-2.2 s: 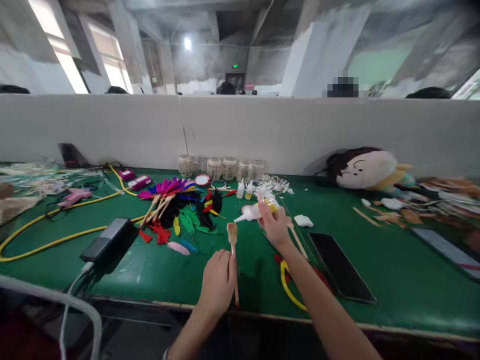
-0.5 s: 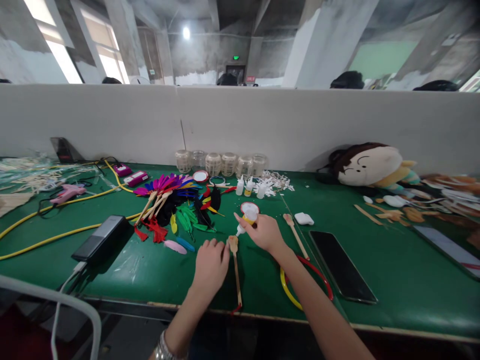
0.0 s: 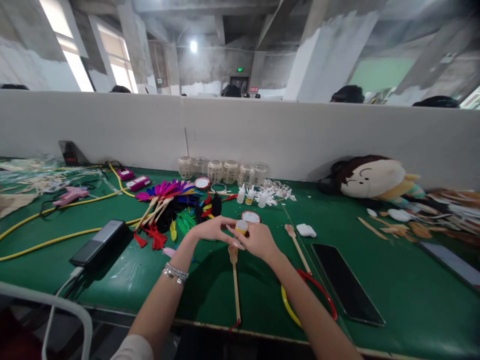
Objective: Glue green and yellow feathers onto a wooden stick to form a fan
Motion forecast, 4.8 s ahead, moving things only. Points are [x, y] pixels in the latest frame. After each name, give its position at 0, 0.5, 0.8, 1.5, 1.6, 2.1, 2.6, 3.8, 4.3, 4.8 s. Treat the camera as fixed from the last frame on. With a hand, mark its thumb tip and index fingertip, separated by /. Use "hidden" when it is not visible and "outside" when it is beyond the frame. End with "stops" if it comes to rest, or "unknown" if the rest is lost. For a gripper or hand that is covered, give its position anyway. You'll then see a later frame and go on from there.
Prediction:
left hand: [240, 247]/[249, 230] [244, 240]/[250, 229] [243, 238]/[248, 228] [242, 236]/[247, 223] [242, 236]/[247, 223] [243, 238]/[247, 223] [244, 239]/[249, 224] [243, 243]/[249, 229] [238, 241]/[243, 228] [235, 239]/[241, 226]
right hand: [231, 229]/[241, 236] [232, 233]/[241, 235] [232, 232]/[239, 232] [233, 232]/[240, 233] [233, 232]/[239, 233] [233, 232]/[242, 234] [234, 234]/[243, 236] [234, 238]/[239, 238] [229, 236]/[232, 235] [228, 235]/[233, 234]

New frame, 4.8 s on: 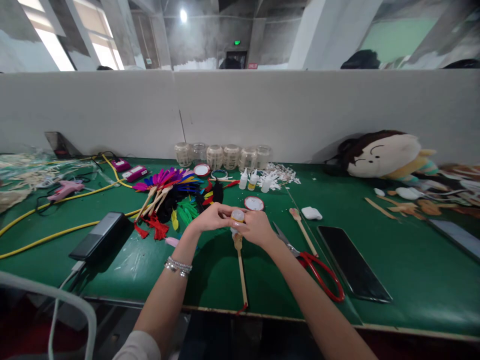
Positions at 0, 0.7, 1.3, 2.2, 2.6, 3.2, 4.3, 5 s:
glue bottle with yellow label: [237, 219] [237, 217] [239, 218] [243, 217] [247, 212] [253, 222] [251, 218] [241, 223]
left hand: [240, 225]/[245, 213] [241, 223]/[245, 211] [243, 225]/[248, 213] [245, 226]/[250, 210] [230, 211]/[233, 192] [244, 262]/[236, 269] [244, 267]/[241, 271] [244, 266]/[241, 271]
right hand: [232, 221]/[237, 221] [232, 219]/[237, 219] [234, 219]/[241, 220] [235, 220]/[244, 220] [235, 211]/[252, 221] [244, 219]/[251, 229] [240, 216]/[247, 215] [232, 221]/[243, 224]

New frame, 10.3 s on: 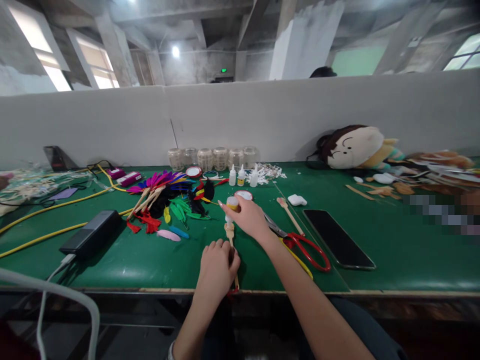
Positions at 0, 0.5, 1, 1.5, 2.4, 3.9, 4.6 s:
glue bottle with yellow label: [231, 207] [231, 206] [230, 207] [229, 206] [234, 205] [235, 205] [259, 182]
right hand: [223, 204]/[232, 207] [221, 205]/[232, 209] [221, 207]/[232, 211] [221, 204]/[230, 208] [225, 201]/[233, 203] [225, 203]/[233, 206] [260, 183]/[256, 179]

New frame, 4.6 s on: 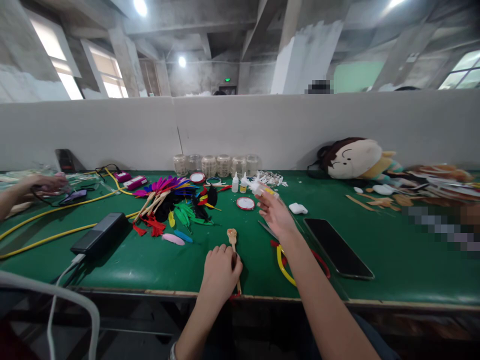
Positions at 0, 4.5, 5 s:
bunch of green feathers: [185, 214] [185, 214] [195, 207]
left hand: [235, 255]/[234, 260] [4, 166]/[16, 172] unknown
right hand: [262, 192]/[259, 187] [193, 227]/[193, 218] [195, 211]/[195, 208]

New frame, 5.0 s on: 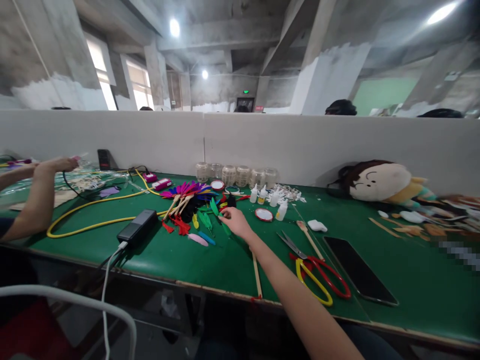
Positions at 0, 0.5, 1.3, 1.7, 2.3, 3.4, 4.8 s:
bunch of green feathers: [217, 213] [233, 219] [229, 219] [228, 215] [234, 222] [230, 229] [237, 232]
right hand: [220, 217]/[220, 215] [234, 218]/[235, 217] [232, 227]/[231, 215] [238, 216]/[233, 213] [240, 217]/[249, 229] [233, 225]/[236, 213] [239, 232]/[247, 243]

